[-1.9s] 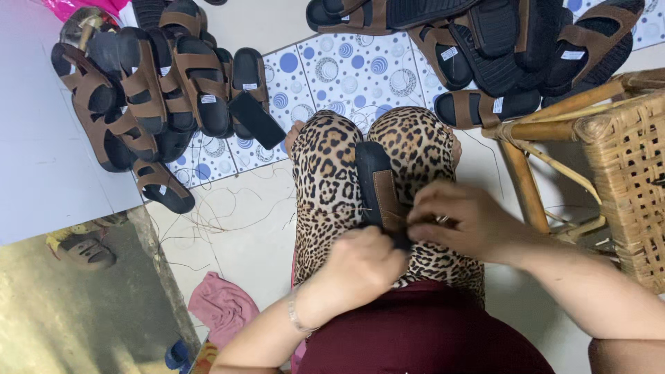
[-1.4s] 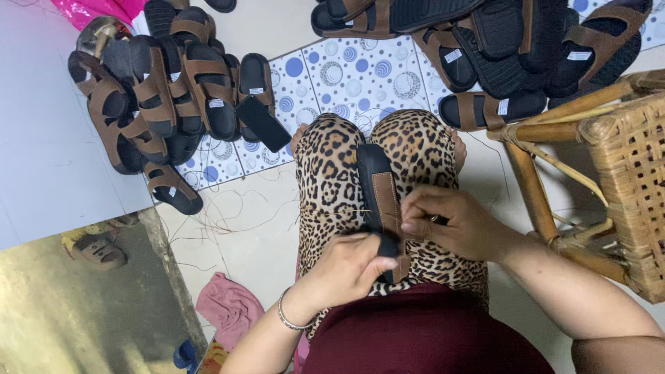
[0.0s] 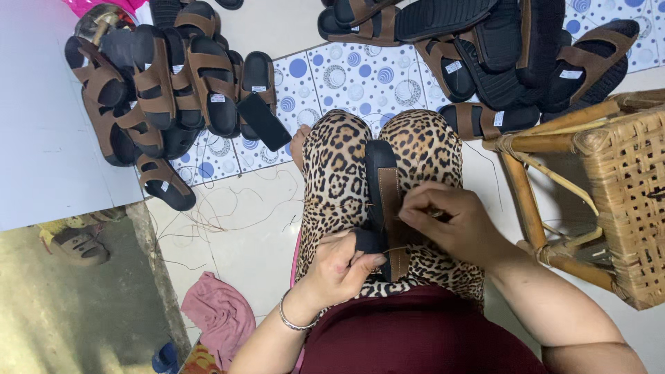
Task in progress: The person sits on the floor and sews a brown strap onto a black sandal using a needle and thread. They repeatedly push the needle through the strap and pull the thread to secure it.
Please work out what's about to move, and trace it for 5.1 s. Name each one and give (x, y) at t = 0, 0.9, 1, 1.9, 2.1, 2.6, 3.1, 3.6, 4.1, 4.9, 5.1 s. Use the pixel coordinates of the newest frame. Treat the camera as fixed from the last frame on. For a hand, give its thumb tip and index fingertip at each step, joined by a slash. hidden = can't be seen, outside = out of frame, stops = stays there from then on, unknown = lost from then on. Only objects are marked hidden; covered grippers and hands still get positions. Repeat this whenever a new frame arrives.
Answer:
sewing awl needle: (441, 216) (438, 227) (443, 212) (442, 204) (428, 192) (434, 201) (419, 204) (385, 196) (395, 204) (421, 204) (426, 204)
brown sewing thread: (393, 249) (385, 237) (384, 237) (359, 164) (351, 160) (385, 208) (384, 204) (374, 204) (366, 204) (380, 208) (382, 210)
left hand: (378, 253)/(357, 263) (374, 237)/(366, 245) (373, 239)/(365, 247) (329, 132)/(336, 140) (302, 101)/(320, 107) (295, 161)/(284, 152) (376, 223)/(364, 162) (377, 217)/(364, 169) (362, 210)/(360, 210) (390, 227)/(371, 165) (392, 225)/(372, 161)
right hand: (404, 213)/(407, 217) (406, 226)/(398, 230) (412, 219)/(396, 221) (414, 207)/(406, 213) (401, 195)/(396, 202) (436, 203)/(423, 192) (423, 219)/(393, 206) (391, 200)/(373, 183) (403, 212)/(393, 183) (431, 211)/(404, 203) (429, 215)/(402, 206)

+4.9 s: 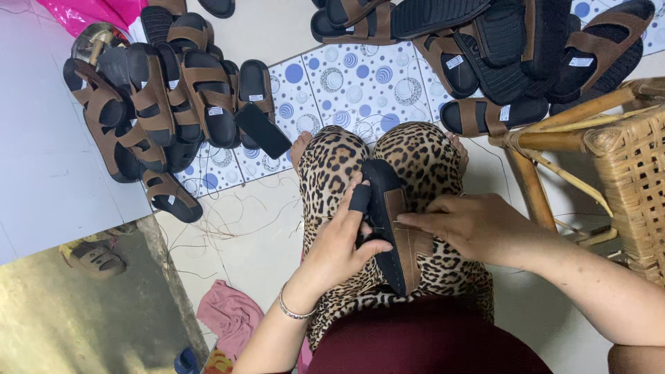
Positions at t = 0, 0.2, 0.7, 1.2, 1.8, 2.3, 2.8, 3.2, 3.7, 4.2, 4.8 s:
sewing awl needle: (421, 220) (426, 220) (406, 222) (503, 220) (457, 223) (455, 210) (438, 221) (447, 226) (458, 217) (434, 221) (433, 218)
brown sewing thread: (378, 229) (380, 231) (372, 232) (402, 224) (411, 232) (407, 239) (379, 245) (387, 265) (407, 232) (340, 176) (365, 223)
left hand: (389, 247)/(366, 184) (391, 245)/(367, 181) (361, 258)/(367, 249) (352, 228)/(340, 229) (422, 278)/(394, 281) (396, 277)/(371, 284) (370, 253)/(365, 256) (376, 264)/(375, 265) (370, 254)/(376, 279) (267, 119)/(291, 118) (362, 228)/(339, 170)
right hand: (431, 227)/(404, 219) (430, 232)/(401, 222) (406, 228)/(394, 198) (479, 231)/(448, 207) (426, 231)/(432, 236) (423, 221)/(424, 223) (409, 215)/(418, 239) (417, 234)/(403, 233) (436, 219)/(426, 212) (402, 214)/(393, 207) (434, 235)/(404, 217)

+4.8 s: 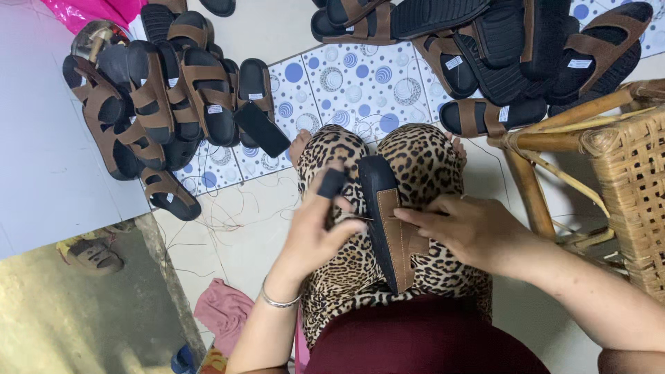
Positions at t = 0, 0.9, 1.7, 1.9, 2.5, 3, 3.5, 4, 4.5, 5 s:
black sandal with brown strap: (388, 225) (389, 224) (394, 219) (393, 213) (384, 226) (394, 235) stops
sewing awl needle: (431, 214) (400, 213) (474, 208) (459, 204) (418, 223) (428, 203) (447, 211) (444, 231) (448, 210) (460, 226)
brown sewing thread: (364, 218) (366, 217) (404, 216) (409, 213) (387, 216) (366, 210) (399, 215) (393, 215) (394, 217) (388, 241)
left hand: (361, 224)/(338, 166) (362, 226)/(355, 221) (423, 265)/(368, 221) (419, 247)/(378, 221) (395, 245)/(370, 223) (333, 228)/(327, 238) (375, 261)/(367, 269) (283, 232)/(285, 215) (387, 240)/(380, 247) (373, 240)/(366, 247)
right hand: (432, 231)/(403, 213) (402, 216)/(383, 188) (453, 213)/(438, 210) (424, 208)/(423, 218) (395, 186)/(392, 190) (399, 204)/(408, 215) (420, 213)/(415, 203) (418, 203)/(422, 208) (424, 213)/(409, 204) (444, 224)/(430, 239)

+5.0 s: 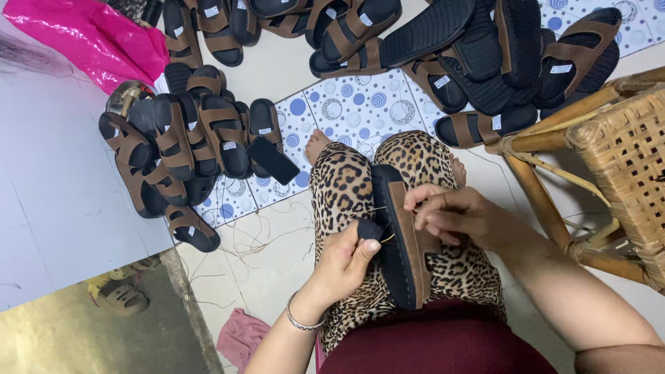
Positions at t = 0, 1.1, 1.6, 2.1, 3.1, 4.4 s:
black sandal with brown strap: (402, 237) (402, 237) (402, 237) (402, 237) (393, 230) (390, 264)
sewing awl needle: (449, 216) (459, 215) (433, 222) (481, 173) (420, 214) hidden
brown sewing thread: (386, 237) (395, 221) (326, 145) (348, 165) (386, 199) hidden
left hand: (373, 239)/(369, 247) (365, 239)/(365, 261) (304, 114)/(323, 126) (255, 168)/(236, 167) (387, 239)/(369, 185) (367, 181)/(359, 161)
right hand: (433, 215)/(424, 231) (432, 216)/(431, 216) (419, 232)/(424, 238) (457, 174)/(460, 147) (436, 232)/(395, 215) (367, 211)/(372, 225)

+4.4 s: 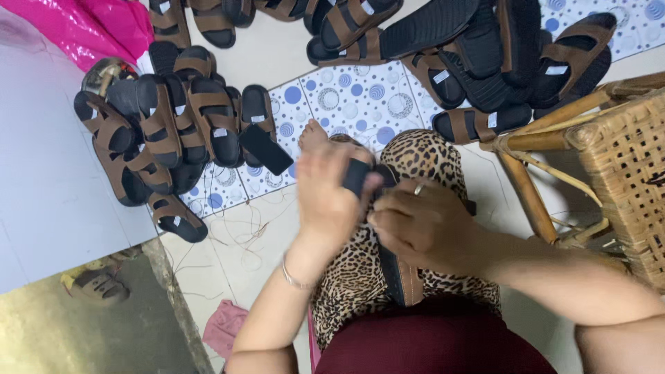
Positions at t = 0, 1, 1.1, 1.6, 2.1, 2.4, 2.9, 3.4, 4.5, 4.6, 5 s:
black sandal with brown strap: (401, 265) (399, 225) (399, 225) (399, 225) (399, 225) (399, 225) (399, 225) (395, 223) (399, 218) stops
sewing awl needle: hidden (515, 186) (499, 200) (450, 196) (420, 217) (443, 199) (421, 195) (429, 201) (394, 202) (396, 202) (422, 194)
brown sewing thread: hidden (409, 202) (408, 203) (401, 209) (377, 204) (399, 209) (347, 165) (384, 211) (369, 208) (370, 218) (399, 207)
left hand: (375, 179)/(370, 158) (349, 217)/(350, 202) (325, 214)/(330, 206) (403, 236)/(400, 231) (356, 216)/(361, 217) (362, 219)/(383, 220) (283, 97)/(298, 98) (362, 201)/(347, 156) (362, 224)/(357, 218) (362, 225)/(364, 230) (366, 206)/(364, 202)
right hand: (380, 211)/(385, 225) (492, 190)/(451, 173) (473, 212)/(444, 183) (419, 207)/(423, 216) (394, 224)/(394, 224) (420, 198)/(417, 202) (395, 192)/(390, 197) (429, 221)/(400, 197) (410, 210)/(393, 187) (408, 214)/(396, 188) (481, 206)/(424, 195)

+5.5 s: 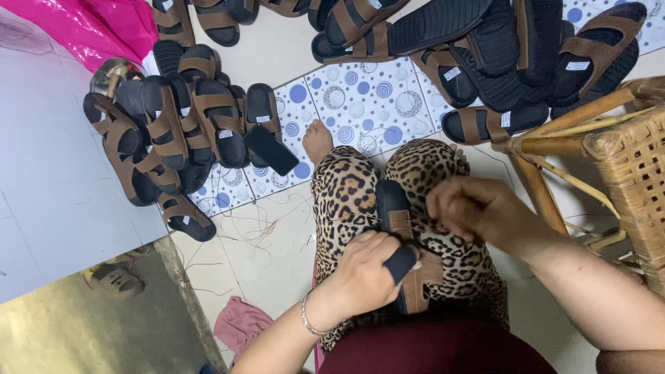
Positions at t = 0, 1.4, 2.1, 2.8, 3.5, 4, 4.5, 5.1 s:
sewing awl needle: (470, 206) (424, 229) (431, 214) (385, 210) (424, 213) (459, 216) (463, 204) (452, 227)
brown sewing thread: (414, 237) (367, 186) hidden hidden (405, 215) (412, 233) (410, 221) (410, 224)
left hand: (417, 253)/(407, 255) (322, 112)/(342, 109) (377, 235)/(369, 179) (391, 233)/(373, 195) (364, 222)/(363, 216) (416, 251)/(401, 257) (374, 249)/(389, 258) (356, 195)/(367, 178)
right hand: (448, 216)/(449, 223) (397, 227)/(385, 229) (431, 235)/(401, 213) (403, 214)/(381, 200) (488, 216)/(437, 195) (431, 218)/(418, 229) (442, 205)/(431, 200) (433, 232)/(437, 231)

